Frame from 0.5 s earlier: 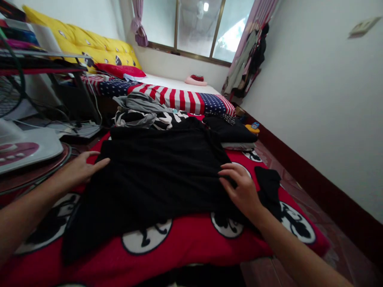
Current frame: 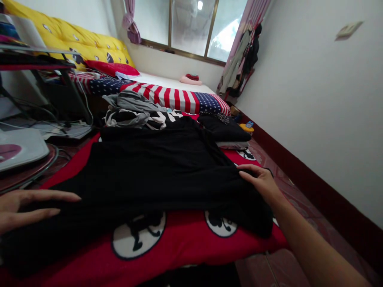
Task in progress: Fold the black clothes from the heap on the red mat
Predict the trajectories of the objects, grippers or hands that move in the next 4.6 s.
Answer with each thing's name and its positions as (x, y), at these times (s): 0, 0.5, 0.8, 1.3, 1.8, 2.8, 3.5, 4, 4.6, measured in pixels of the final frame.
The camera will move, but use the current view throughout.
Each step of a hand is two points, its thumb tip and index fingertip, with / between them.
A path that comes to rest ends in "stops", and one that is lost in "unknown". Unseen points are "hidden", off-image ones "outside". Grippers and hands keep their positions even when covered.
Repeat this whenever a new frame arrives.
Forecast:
black long-sleeved top: (159, 174) (162, 178) (168, 174) (165, 174) (159, 175) (166, 168) (166, 172) (164, 169) (164, 169)
right hand: (239, 173)/(236, 169) (216, 158)/(221, 154) (223, 156)/(224, 157) (168, 167)/(167, 155) (168, 165)/(167, 157) (171, 163)/(171, 154) (180, 138)/(180, 137) (172, 138)/(171, 131) (158, 146)/(158, 138)

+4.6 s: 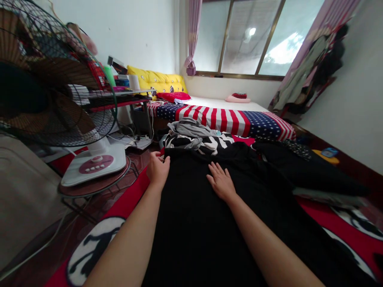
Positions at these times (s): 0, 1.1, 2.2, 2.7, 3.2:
black long-sleeved top: (212, 207) (215, 211) (208, 218) (215, 222) (217, 231)
left hand: (168, 156)/(161, 152) (209, 178)/(211, 167) (185, 197)/(186, 179) (171, 202)/(175, 186) (177, 214)/(183, 197)
right hand: (208, 175)/(207, 165) (208, 176)/(208, 165) (243, 202)/(244, 187) (313, 237)/(301, 224) outside

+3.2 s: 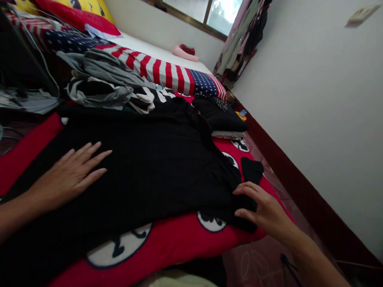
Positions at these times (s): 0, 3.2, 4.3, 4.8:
black long-sleeved top: (150, 171) (145, 152) (148, 148) (143, 153)
left hand: (103, 171)/(112, 155) (50, 165)/(29, 147) (114, 203)/(104, 167) (31, 198)/(45, 183)
right hand: (238, 208)/(234, 195) (200, 138)/(205, 137) (158, 183)/(153, 163) (170, 170)/(166, 166)

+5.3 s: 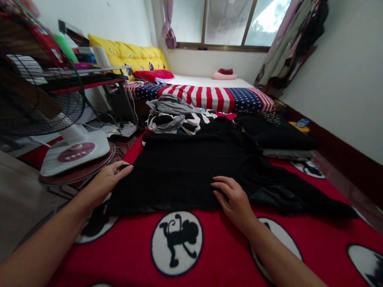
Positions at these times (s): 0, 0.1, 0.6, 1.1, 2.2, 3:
black long-sleeved top: (194, 171) (193, 172) (195, 169) (194, 167) (188, 169) (186, 167)
left hand: (136, 165)/(136, 169) (137, 169)/(136, 173) (199, 182)/(209, 183) (216, 193)/(223, 180) (214, 183)/(219, 172) (201, 183)/(204, 169)
right hand: (217, 191)/(211, 187) (217, 191)/(211, 187) (221, 188)/(214, 185) (239, 181)/(234, 178) (370, 156)/(376, 155) unknown

